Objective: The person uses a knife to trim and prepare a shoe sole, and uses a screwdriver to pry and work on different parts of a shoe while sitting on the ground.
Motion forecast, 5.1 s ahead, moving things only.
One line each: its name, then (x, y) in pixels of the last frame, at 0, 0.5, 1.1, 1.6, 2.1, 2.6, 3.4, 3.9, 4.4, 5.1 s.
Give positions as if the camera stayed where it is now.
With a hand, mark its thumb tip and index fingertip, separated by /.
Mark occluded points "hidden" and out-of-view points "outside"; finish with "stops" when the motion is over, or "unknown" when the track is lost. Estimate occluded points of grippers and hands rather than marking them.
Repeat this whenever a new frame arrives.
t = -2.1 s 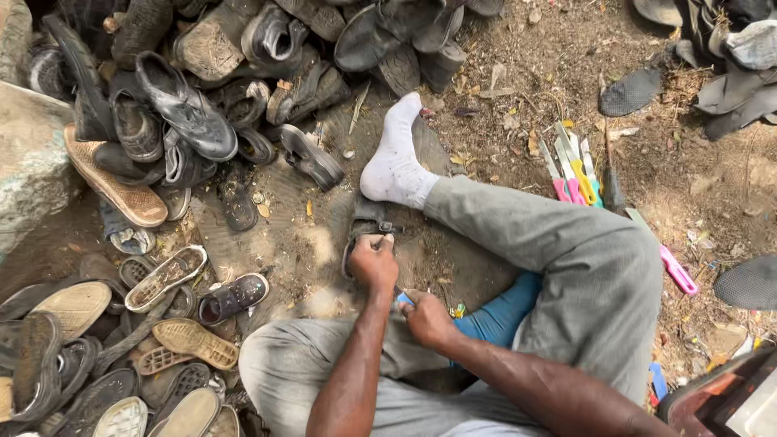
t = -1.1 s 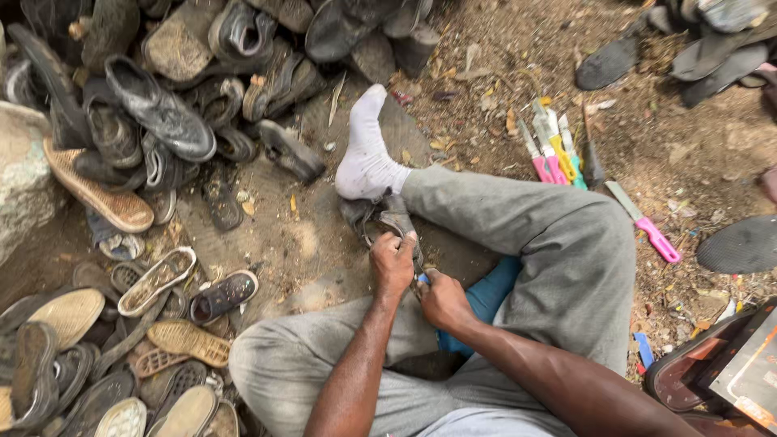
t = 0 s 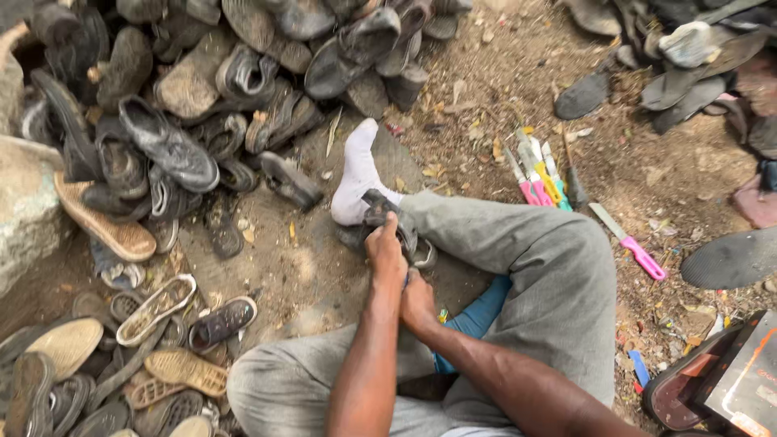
blue-handled knife: (407, 274) (391, 256) (386, 281) (384, 278) (373, 259) (391, 299) (310, 177) (578, 61) (390, 256) (350, 237)
dusty black buckle shoe: (386, 231) (368, 254) (346, 261) (343, 251) (340, 240) (335, 255) (312, 256) (326, 247) (326, 242) (322, 254)
left hand: (386, 210)/(394, 225) (389, 260)/(389, 253) (365, 246)/(364, 253) (361, 238)/(356, 242) (345, 234)/(342, 237) (328, 250)/(332, 251) (304, 277)/(311, 274) (365, 288)/(326, 256) (354, 253)/(343, 256) (339, 253)/(335, 265)
right hand: (402, 279)/(405, 278) (402, 269)/(407, 264) (391, 285)/(392, 282) (388, 287)/(390, 284) (375, 267)/(381, 269) (400, 307)/(401, 296) (326, 193)/(337, 195) (556, 102)/(549, 116) (397, 265)/(395, 265) (361, 240)/(364, 235)

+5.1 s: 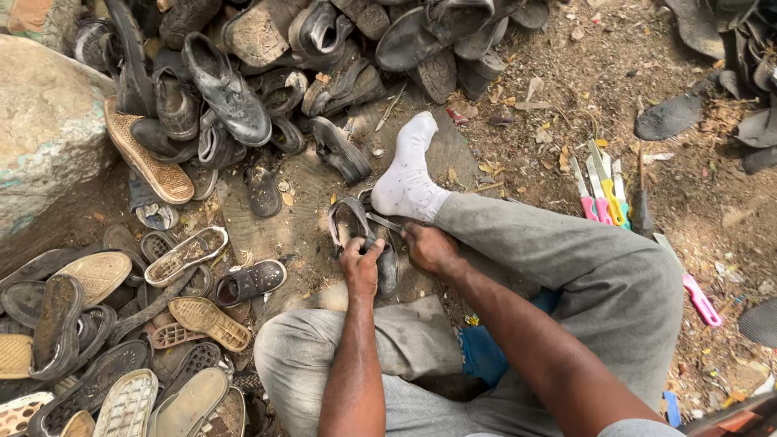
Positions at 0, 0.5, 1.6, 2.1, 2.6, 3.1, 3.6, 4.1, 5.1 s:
blue-handled knife: (392, 226) (401, 261) (435, 335) (489, 294) (425, 296) (424, 280) (396, 232) (457, 300) (448, 255)
dusty black buckle shoe: (362, 238) (358, 244) (412, 235) (388, 247) (373, 239) (373, 222) (375, 221) (335, 283) hidden
left hand: (379, 240)/(373, 252) (374, 243)/(372, 247) (414, 236)/(416, 245) (412, 254)/(377, 264) (413, 256)/(370, 246) (386, 248)/(369, 249) (379, 254)/(362, 256) (339, 290)/(335, 286) (401, 244)/(413, 249)
right hand: (403, 231)/(405, 227) (405, 265)/(413, 275) (438, 339)/(442, 337) (489, 319)/(491, 309) (428, 325)/(432, 313) (432, 294)/(426, 270) (401, 245)/(405, 245) (466, 307)/(455, 305) (458, 271)/(456, 248)

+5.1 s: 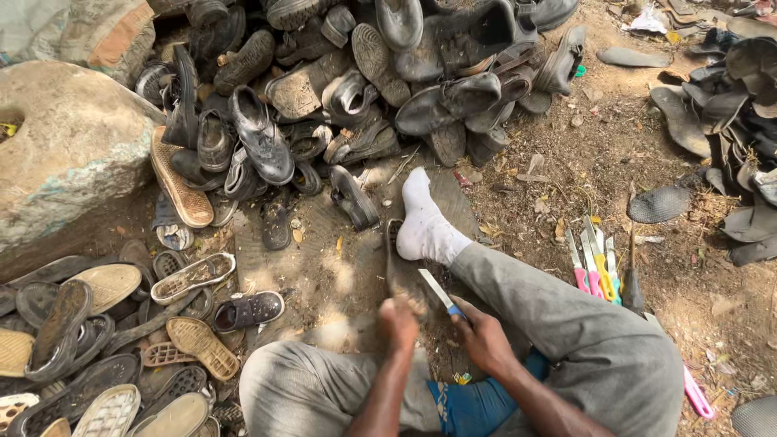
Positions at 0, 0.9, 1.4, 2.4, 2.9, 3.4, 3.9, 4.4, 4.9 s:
blue-handled knife: (443, 297) (440, 282) (414, 299) (394, 284) (388, 295) (384, 309) (384, 314) (420, 326) (418, 323)
small black strap shoe: (353, 198) (348, 186) (371, 264) (370, 261) (372, 261) (375, 264) (381, 262) (403, 276) (410, 271)
dark rubber shoe sole: (396, 267) (215, 339) (44, 407) stops
left hand: (399, 282)/(410, 288) (369, 190)/(334, 205) (369, 286)/(366, 286) (372, 273)/(370, 273) (376, 273)/(371, 272) (379, 275)/(374, 275) (384, 273)/(383, 273) (417, 281)/(419, 278) (412, 272)/(416, 273)
right hand: (452, 314)/(451, 291) (449, 301)/(448, 284) (431, 320)/(425, 301) (410, 319)/(400, 287) (399, 302)/(392, 306) (392, 325)/(391, 323) (389, 326)/(387, 319) (423, 332)/(426, 321) (421, 333)/(422, 331)

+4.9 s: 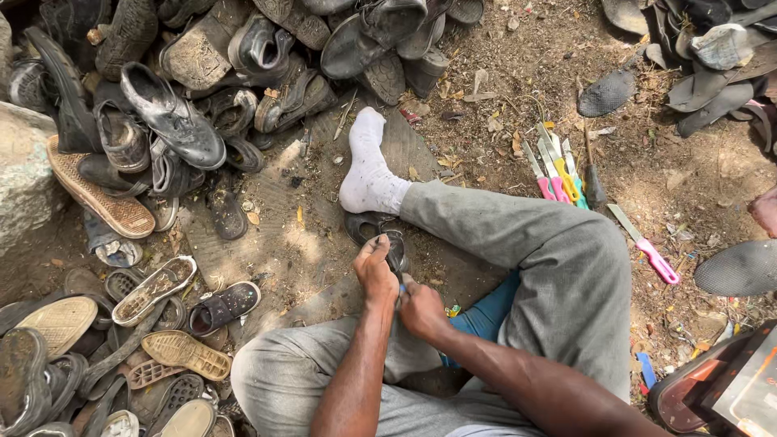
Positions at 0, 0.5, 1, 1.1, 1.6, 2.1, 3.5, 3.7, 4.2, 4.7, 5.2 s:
blue-handled knife: (401, 285) (407, 273) (407, 258) (404, 254) (392, 261) (381, 270) (383, 271) (387, 297) (393, 320) (397, 328) (390, 314)
small black strap shoe: (380, 237) (381, 226) (354, 248) (350, 252) (347, 252) (351, 248) (367, 248) (372, 253) (377, 251) (382, 252) (338, 258)
left hand: (383, 237)/(387, 237) (372, 235)/(379, 233) (396, 240)/(388, 239) (391, 237)/(384, 234) (381, 227)/(376, 230) (374, 223)/(369, 225) (373, 262)/(365, 256) (377, 258)/(366, 251) (382, 257)/(378, 254) (382, 255)/(382, 248) (372, 276)/(348, 274)
right hand: (405, 295)/(406, 292) (405, 286)/(408, 286) (414, 267)/(411, 257) (408, 263)/(409, 262) (395, 270)/(397, 257) (387, 278)/(383, 273) (389, 280)/(388, 276) (399, 310)/(392, 292) (401, 342)/(402, 323) (395, 346)/(398, 349) (406, 340)/(403, 319)

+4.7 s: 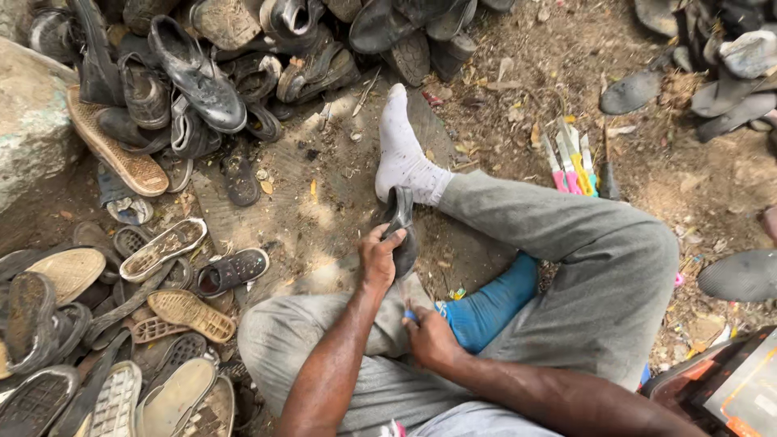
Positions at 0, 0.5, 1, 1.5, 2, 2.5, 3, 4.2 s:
blue-handled knife: (408, 306) (403, 291) (407, 237) (416, 234) (388, 224) (389, 248) (398, 260) (416, 238)
small black strap shoe: (399, 231) (356, 232) (359, 220) (345, 215) (351, 219) (345, 249) (351, 266) (365, 222)
left hand: (399, 233)/(399, 226) (388, 252)/(363, 249) (382, 242)/(366, 239) (371, 222)/(369, 236) (374, 230)/(373, 241) (368, 245)/(363, 255) (378, 257)/(364, 257) (385, 246)/(367, 244)
right hand: (405, 323)/(407, 326) (416, 317)/(415, 298) (415, 250)/(414, 230) (425, 247)/(424, 226) (389, 230)/(395, 232) (405, 258)/(410, 257) (415, 274)/(404, 266) (429, 249)/(422, 237)

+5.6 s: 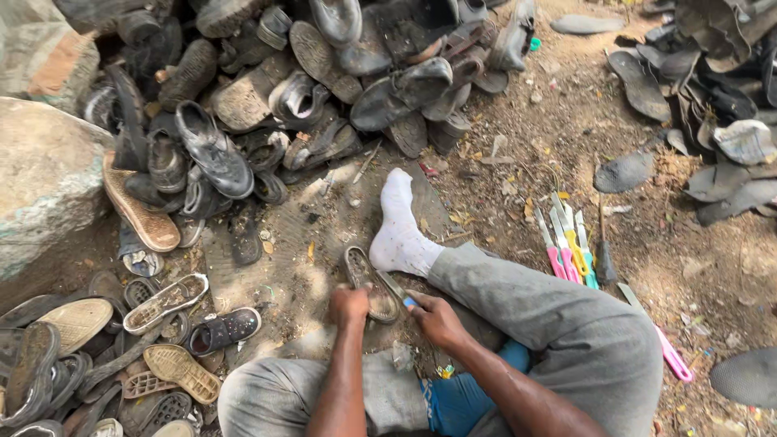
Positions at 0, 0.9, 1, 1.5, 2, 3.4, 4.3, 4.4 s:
blue-handled knife: (401, 294) (387, 313) (387, 310) (401, 287) (387, 306) (361, 316) (343, 356) (347, 355)
black lace-up shoe: (401, 96) (401, 96) (390, 104) (333, 268) (330, 283) (332, 287) (341, 293) (340, 293)
left hand: (367, 291)/(356, 297) (349, 133)/(340, 134) (353, 117)/(345, 126) (383, 319)/(384, 317) (332, 302)/(320, 294) (343, 293)/(334, 297) (332, 308)/(327, 302) (335, 326)/(325, 313)
right hand: (409, 307)/(404, 291) (396, 329)/(395, 313) (395, 325)/(393, 308) (405, 306)/(406, 286) (395, 327)/(398, 306) (366, 330)/(363, 321) (353, 371)/(354, 362) (349, 365)/(352, 356)

